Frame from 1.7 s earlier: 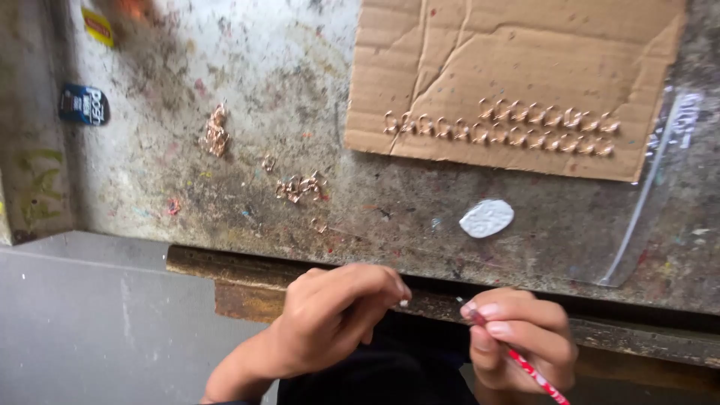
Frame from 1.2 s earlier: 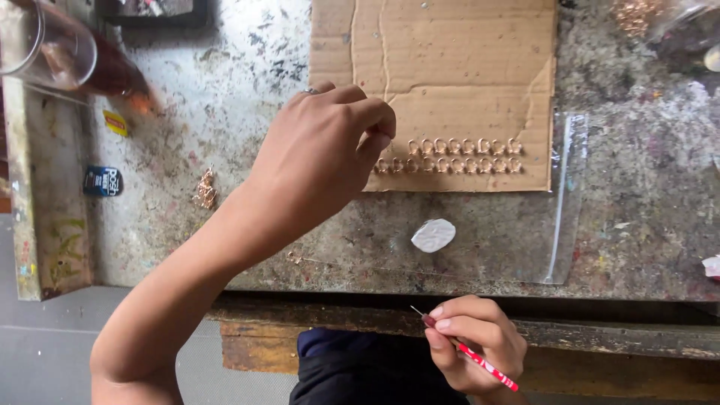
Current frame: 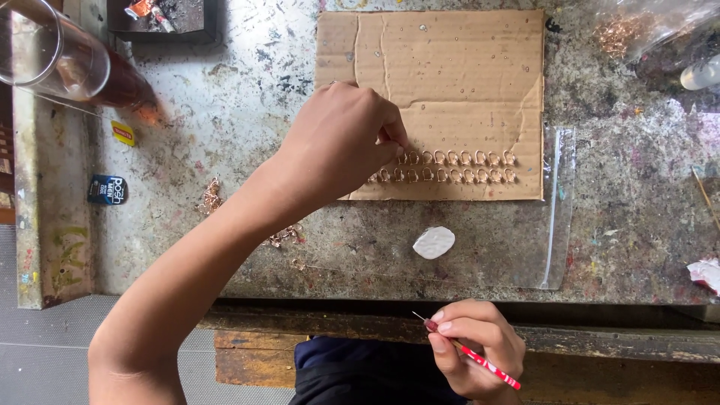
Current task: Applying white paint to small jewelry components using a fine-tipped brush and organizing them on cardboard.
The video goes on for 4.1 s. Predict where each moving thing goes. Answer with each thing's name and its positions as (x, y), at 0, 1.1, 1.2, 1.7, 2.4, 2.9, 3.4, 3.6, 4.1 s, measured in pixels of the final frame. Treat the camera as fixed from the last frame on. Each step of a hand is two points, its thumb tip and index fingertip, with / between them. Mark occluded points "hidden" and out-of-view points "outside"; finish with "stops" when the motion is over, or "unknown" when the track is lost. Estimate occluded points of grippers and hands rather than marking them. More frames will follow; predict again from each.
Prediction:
red fine-tipped paintbrush: (469, 353) (471, 351) (471, 350) (470, 349) (459, 340) (470, 292) (466, 294) stops
small rose-gold jewelry loop: hidden hidden hidden (289, 253) (328, 300) (364, 310) (370, 304) stops
left hand: (395, 145)/(404, 148) (294, 242)/(294, 235) (294, 241)/(290, 238) (290, 245)/(279, 245) (320, 293)/(322, 299) (369, 316)/(357, 314) (359, 303)/(360, 303) stops
right hand: (435, 333)/(445, 330) (439, 330)/(447, 328) (437, 329)/(447, 328) (438, 329)/(446, 327) (437, 324)/(437, 320) (446, 267)/(457, 279) (447, 272)/(453, 283) stops

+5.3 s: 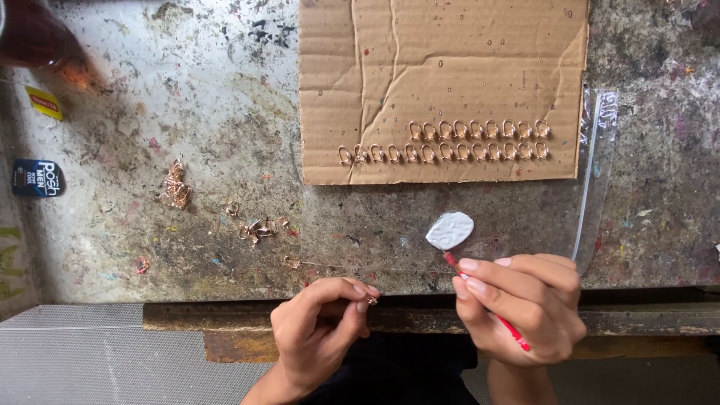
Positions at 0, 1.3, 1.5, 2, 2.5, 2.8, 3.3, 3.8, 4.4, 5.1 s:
red fine-tipped paintbrush: (484, 297) (419, 333) stops
left hand: (362, 298)/(358, 297) (350, 289)/(347, 287) stops
right hand: (461, 283)/(472, 286) (382, 310)/(386, 312) (382, 310)/(386, 311) (382, 308)/(386, 311) (382, 310)/(389, 310) (382, 311)/(386, 310) (379, 311)/(384, 310) (380, 308)/(387, 310) stops

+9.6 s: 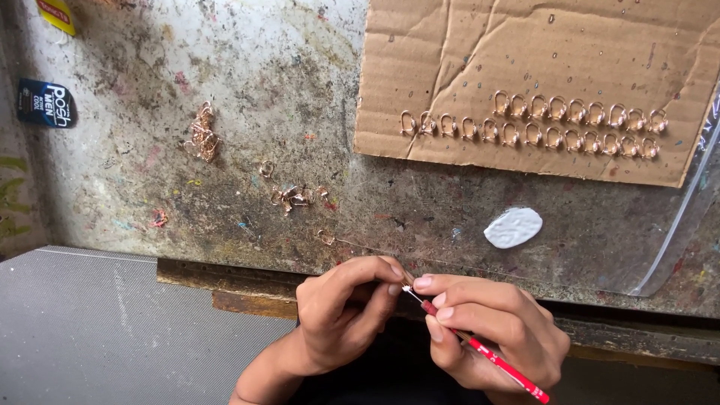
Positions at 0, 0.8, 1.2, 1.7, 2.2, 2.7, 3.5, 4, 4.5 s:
red fine-tipped paintbrush: (478, 345) (480, 347) (480, 349) (484, 351) (486, 350) (486, 354) (558, 382) (566, 382) (577, 387)
small rose-gold jewelry loop: (406, 288) (406, 288) (406, 287) (407, 287) (410, 284) (406, 288) (414, 289) (427, 313) (487, 102)
left hand: (394, 279)/(395, 274) (394, 281)/(395, 274) (393, 280)/(394, 276) (394, 280)/(393, 273) (394, 280)/(392, 276) (395, 282)/(393, 276) (397, 289)/(396, 290) (416, 311)/(411, 319) (489, 88)/(485, 101)
right hand: (432, 311)/(442, 315) (435, 311)/(444, 317) (435, 312)/(444, 317) (439, 316)/(449, 320) (444, 313)/(454, 317) (444, 318)/(454, 320) (530, 354)/(552, 361) (530, 349)/(544, 350) (543, 354)/(556, 354)

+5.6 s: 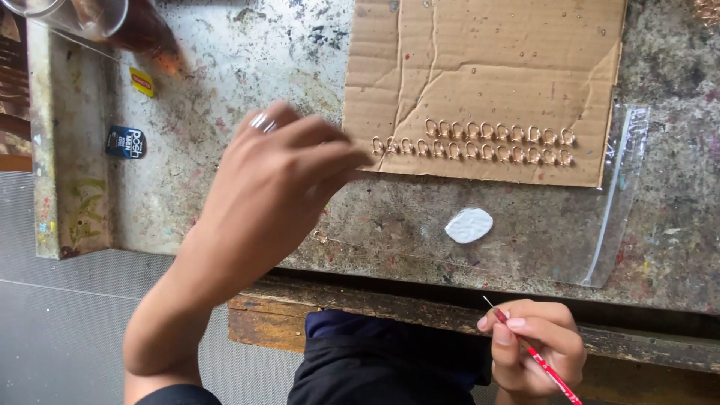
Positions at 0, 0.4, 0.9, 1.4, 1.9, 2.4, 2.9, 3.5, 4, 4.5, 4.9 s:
red fine-tipped paintbrush: (531, 351) (523, 351) (510, 320) (500, 281) (495, 276) (492, 275) (501, 284) (455, 313) (443, 310) stops
small rose-gold jewelry loop: (321, 237) (324, 240) (359, 274) (395, 307) (393, 297) (396, 293) (396, 290) (399, 281) stops
left hand: (364, 174)/(368, 163) (320, 239)/(315, 239) (388, 311)/(401, 307) (387, 298)/(387, 298) (385, 292)/(382, 289) (384, 284)/(382, 283) (386, 281)/(382, 281) (384, 273)/(380, 269) stops
right hand: (502, 323)/(517, 327) (496, 325)/(512, 332) (487, 301)/(496, 295) (480, 259)/(493, 270) (477, 254)/(489, 264) (477, 254)/(486, 266) (486, 267)/(503, 275) (420, 286)/(428, 294) (407, 284)/(418, 288) stops

